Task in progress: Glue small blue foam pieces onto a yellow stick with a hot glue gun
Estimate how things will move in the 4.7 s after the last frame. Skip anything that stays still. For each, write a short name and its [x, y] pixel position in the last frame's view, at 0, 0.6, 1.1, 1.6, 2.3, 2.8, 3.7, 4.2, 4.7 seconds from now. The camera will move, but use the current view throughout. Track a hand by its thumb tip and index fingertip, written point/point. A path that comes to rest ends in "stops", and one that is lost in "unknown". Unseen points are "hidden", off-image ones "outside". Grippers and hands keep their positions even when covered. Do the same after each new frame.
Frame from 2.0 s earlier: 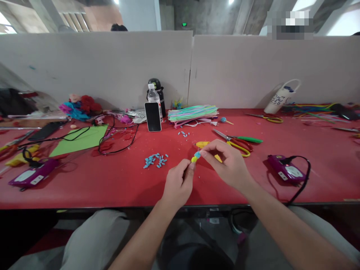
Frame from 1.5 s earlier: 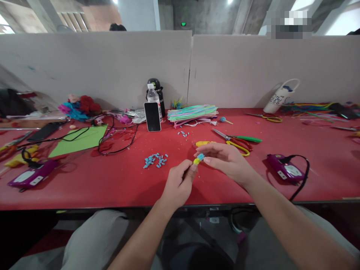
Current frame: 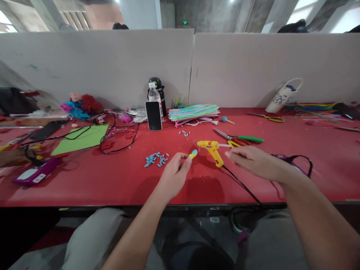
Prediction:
yellow stick with blue foam tip: [191, 156] [186, 154] [180, 151] [180, 151] [181, 150] [185, 151] [168, 146] [162, 143] [159, 142]
left hand: [191, 159]/[191, 163] [182, 154]/[182, 163] [178, 153]/[177, 159] [178, 154]/[177, 159] [177, 153]/[176, 159] [181, 155]/[181, 161] [168, 149]/[169, 156] [162, 146]/[163, 155] [159, 145]/[161, 153]
right hand: [229, 157]/[240, 166] [205, 149]/[207, 150] [206, 158]/[208, 161] [205, 158]/[202, 158] [206, 156]/[201, 153] [210, 151]/[215, 153] [180, 135]/[178, 134] [175, 136]/[177, 131] unknown

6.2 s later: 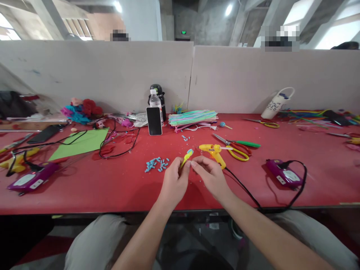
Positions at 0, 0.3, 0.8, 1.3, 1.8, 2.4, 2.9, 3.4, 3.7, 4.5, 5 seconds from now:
yellow stick with blue foam tip: [187, 157] [188, 158] [192, 160] [192, 159] [194, 160] [194, 162] [194, 163] [196, 165] stops
left hand: [189, 163]/[184, 173] [191, 164]/[186, 173] [195, 167]/[192, 175] [190, 163]/[192, 169] [192, 165]/[192, 171] [191, 166]/[191, 173] [190, 167]/[191, 173] [192, 169]/[193, 174] [192, 170]/[193, 174] [187, 169]/[193, 169] [186, 169]/[191, 169]
right hand: [192, 163]/[191, 166] [195, 163]/[194, 167] [197, 163]/[198, 170] [206, 158]/[204, 160] [203, 157]/[203, 160] [204, 160]/[204, 165] [207, 157]/[206, 159] [203, 166]/[199, 162] [205, 169]/[200, 166] [201, 168]/[197, 168] [205, 160]/[197, 158]

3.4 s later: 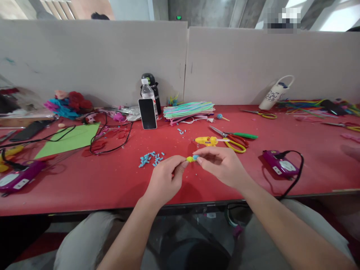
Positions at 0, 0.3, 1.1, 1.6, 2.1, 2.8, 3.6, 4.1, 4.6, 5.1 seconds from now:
yellow stick with blue foam tip: [190, 159] [190, 160] [190, 160] [189, 160] [190, 161] [188, 160] [188, 158] [189, 158] [184, 157] [177, 155]
left hand: [186, 163]/[187, 168] [186, 164]/[187, 168] [181, 164]/[187, 163] [180, 163]/[185, 163] [185, 164]/[189, 165] [181, 163]/[185, 161] [179, 161]/[186, 158] [182, 163]/[186, 161] [179, 160]/[182, 161] [174, 158]/[175, 159]
right hand: [197, 159]/[194, 156] [199, 162]/[194, 159] [195, 161]/[191, 161] [199, 153]/[191, 151] [195, 161]/[192, 160] [202, 151]/[198, 151] [194, 158]/[189, 156] [197, 155]/[192, 154] [207, 153]/[215, 151] [208, 151]/[210, 155]

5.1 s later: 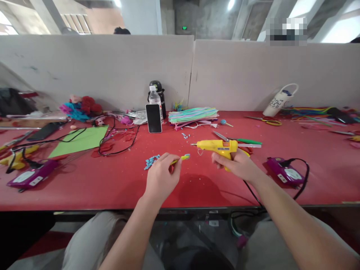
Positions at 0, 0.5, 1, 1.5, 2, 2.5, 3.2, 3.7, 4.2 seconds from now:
yellow stick with blue foam tip: [182, 158] [181, 157] [181, 157] [181, 157] [180, 153] [156, 145] [155, 148] [161, 146] [186, 152]
yellow hot glue gun: [220, 148] [213, 154] [213, 154] [213, 153] [217, 150] [213, 149] stops
left hand: [179, 161]/[181, 163] [178, 160]/[180, 162] [178, 160]/[180, 162] [178, 160]/[179, 163] [176, 156]/[177, 158] [152, 148]/[153, 150] [152, 150]/[152, 152] [159, 149]/[159, 152] [185, 155]/[186, 162]
right hand: [213, 155]/[215, 160] [207, 162]/[206, 164] [206, 162]/[206, 165] [206, 162]/[207, 166] [211, 156]/[214, 156] [216, 160]/[224, 160] [167, 163]/[165, 163] [186, 159]/[182, 158] [195, 162]/[196, 164]

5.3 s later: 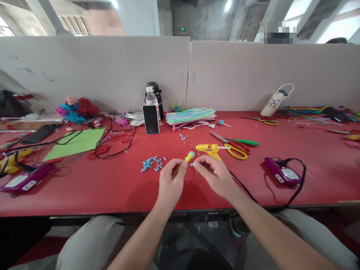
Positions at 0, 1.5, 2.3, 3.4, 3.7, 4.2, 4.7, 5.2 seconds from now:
yellow stick with blue foam tip: [188, 158] [191, 161] [192, 163] [188, 167] [184, 165] [175, 161] stops
yellow hot glue gun: [210, 150] [210, 150] [210, 150] [210, 150] [210, 150] [208, 152] [205, 158] [204, 159]
small blue foam piece: [192, 165] [197, 158] [197, 161] hidden hidden hidden hidden hidden
left hand: [187, 163]/[187, 168] [187, 165]/[189, 167] [187, 167]/[190, 168] [184, 168]/[186, 173] [180, 166]/[181, 171] [172, 163]/[172, 168] stops
right hand: [195, 164]/[194, 168] [201, 158]/[201, 161] [200, 163]/[197, 161] [204, 164]/[200, 168] [213, 160]/[219, 159] [203, 162]/[203, 163] [200, 167]/[203, 172] [200, 167]/[206, 174]

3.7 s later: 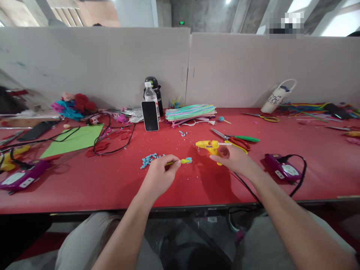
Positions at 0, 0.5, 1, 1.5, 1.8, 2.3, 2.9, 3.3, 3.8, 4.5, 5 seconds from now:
yellow stick with blue foam tip: [184, 161] [175, 158] [174, 158] [174, 158] [174, 158] [172, 156] [195, 161] [193, 159] [184, 158] [172, 151] [183, 154]
yellow hot glue gun: [210, 146] [208, 148] [205, 155] [204, 155] [205, 155] [207, 153] [208, 147] stops
left hand: [179, 162]/[181, 168] [172, 160]/[172, 165] [171, 159]/[171, 164] [171, 159]/[171, 165] [172, 159]/[170, 165] [170, 157]/[168, 165] [193, 163]/[193, 171] [190, 164]/[193, 173] [180, 163]/[185, 172] [172, 155]/[174, 162] [183, 159]/[182, 165]
right hand: [213, 157]/[220, 156] [203, 159]/[203, 159] [200, 164]/[203, 169] [200, 164]/[206, 171] [200, 164]/[205, 171] [204, 160]/[209, 166] [212, 161]/[223, 162] [188, 174]/[192, 178] [151, 157]/[153, 157] [166, 149]/[166, 147] [188, 162]/[191, 168]

